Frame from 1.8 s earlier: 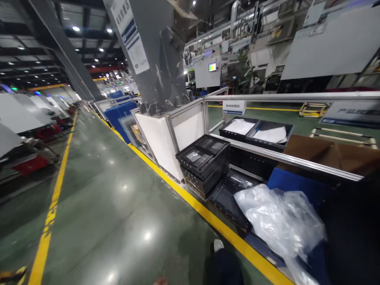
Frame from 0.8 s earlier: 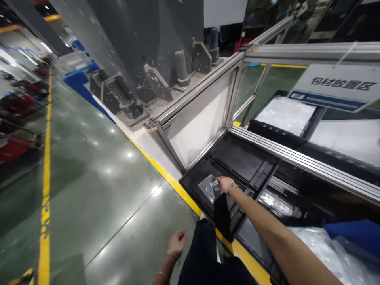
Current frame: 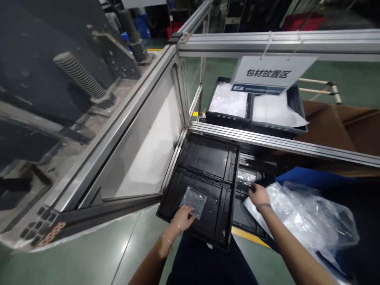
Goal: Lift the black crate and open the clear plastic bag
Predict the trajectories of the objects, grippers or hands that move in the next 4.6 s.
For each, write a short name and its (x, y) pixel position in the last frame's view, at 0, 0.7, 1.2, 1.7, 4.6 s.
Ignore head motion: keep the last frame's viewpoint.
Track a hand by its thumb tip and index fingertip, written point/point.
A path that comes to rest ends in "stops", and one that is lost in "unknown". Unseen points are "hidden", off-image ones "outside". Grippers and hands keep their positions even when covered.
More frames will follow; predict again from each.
black plastic crate: (202, 190) (203, 189) (208, 186) (213, 185) (363, 157)
clear plastic bag: (303, 218) (303, 218) (303, 218) (303, 218) outside
left hand: (193, 219)/(197, 213) (207, 173)/(204, 176) (206, 133)/(205, 129) (182, 158)/(179, 162) (378, 205)/(350, 184)
right hand: (251, 190)/(250, 186) (210, 244)/(220, 260) unknown

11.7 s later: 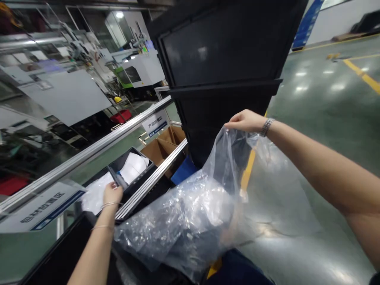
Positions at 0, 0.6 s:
clear plastic bag: (208, 210) (218, 199)
left hand: (132, 177)/(130, 180) (171, 184)/(172, 190)
right hand: (224, 127)/(229, 133) (190, 149)/(195, 153)

